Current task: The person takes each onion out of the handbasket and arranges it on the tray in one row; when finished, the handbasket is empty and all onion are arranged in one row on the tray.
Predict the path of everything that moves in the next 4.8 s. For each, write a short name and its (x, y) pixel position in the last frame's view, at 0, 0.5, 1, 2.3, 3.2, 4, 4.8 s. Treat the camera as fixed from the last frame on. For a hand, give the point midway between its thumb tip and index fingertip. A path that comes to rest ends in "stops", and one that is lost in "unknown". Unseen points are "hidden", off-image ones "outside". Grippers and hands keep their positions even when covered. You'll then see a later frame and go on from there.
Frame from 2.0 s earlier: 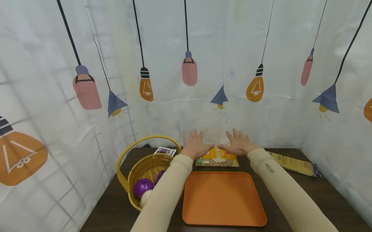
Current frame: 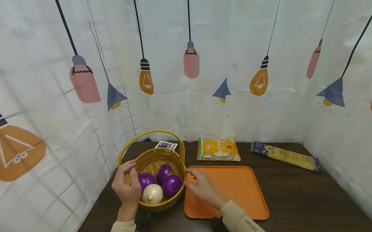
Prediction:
purple onion: (172, 185) (172, 185) (172, 185) (169, 185) (175, 177) (190, 173) (202, 177)
left hand: (125, 167) (113, 169) (122, 174) stops
right hand: (177, 178) (168, 176) (163, 180) (160, 185) (165, 174) (181, 170) (194, 173)

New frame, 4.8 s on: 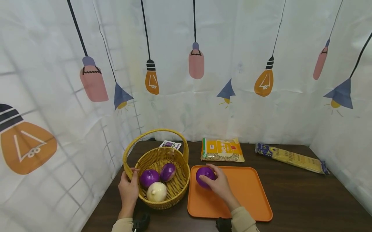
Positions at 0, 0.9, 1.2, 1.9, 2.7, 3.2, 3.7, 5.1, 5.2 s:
purple onion: (205, 177) (206, 180) (203, 180) (198, 179) stops
right hand: (198, 172) (199, 182) (198, 182) (195, 181) (195, 181) (197, 176) (181, 172) (148, 192) (148, 194)

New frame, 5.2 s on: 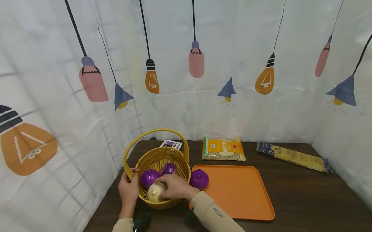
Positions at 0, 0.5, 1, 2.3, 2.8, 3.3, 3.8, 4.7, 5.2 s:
white onion: (156, 192) (157, 192) (159, 193) (174, 177) (181, 176) (196, 180) (206, 179) (220, 178) (220, 178)
right hand: (149, 194) (149, 196) (150, 197) (165, 178) (173, 177) (187, 181) (199, 181) (214, 179) (215, 178)

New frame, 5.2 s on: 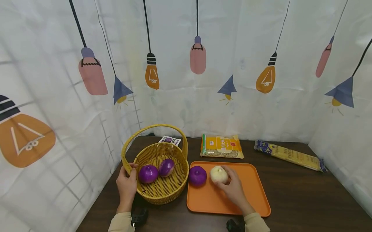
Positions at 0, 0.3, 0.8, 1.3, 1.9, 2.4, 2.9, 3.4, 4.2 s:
right hand: (213, 175) (213, 177) (212, 177) (212, 178) (213, 177) (217, 171) (202, 168) (174, 173) (160, 165)

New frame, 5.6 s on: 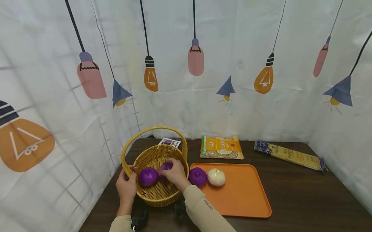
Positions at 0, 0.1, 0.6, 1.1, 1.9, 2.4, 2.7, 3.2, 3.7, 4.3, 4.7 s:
purple and white onion: (166, 169) (166, 169) (165, 171) (166, 169) (163, 167) (163, 168) (161, 169) (162, 169) (167, 172) (173, 176) (180, 177)
right hand: (157, 168) (157, 169) (159, 171) (158, 171) (152, 167) (152, 169) (149, 170) (152, 169) (156, 171) (162, 176) (171, 178)

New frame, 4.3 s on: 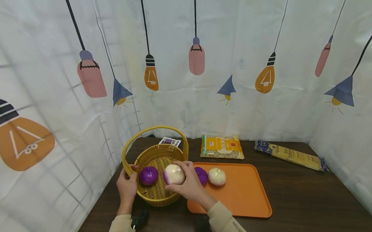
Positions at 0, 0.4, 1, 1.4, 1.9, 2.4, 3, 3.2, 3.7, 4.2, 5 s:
purple and white onion: (174, 175) (181, 176) (196, 177) (201, 176) (211, 178) (222, 176) (235, 172) (237, 172) (239, 174) (238, 177) (236, 177)
right hand: (162, 176) (172, 177) (187, 178) (194, 176) (204, 179) (215, 176) (228, 172) (231, 172) (233, 174) (234, 178) (232, 179)

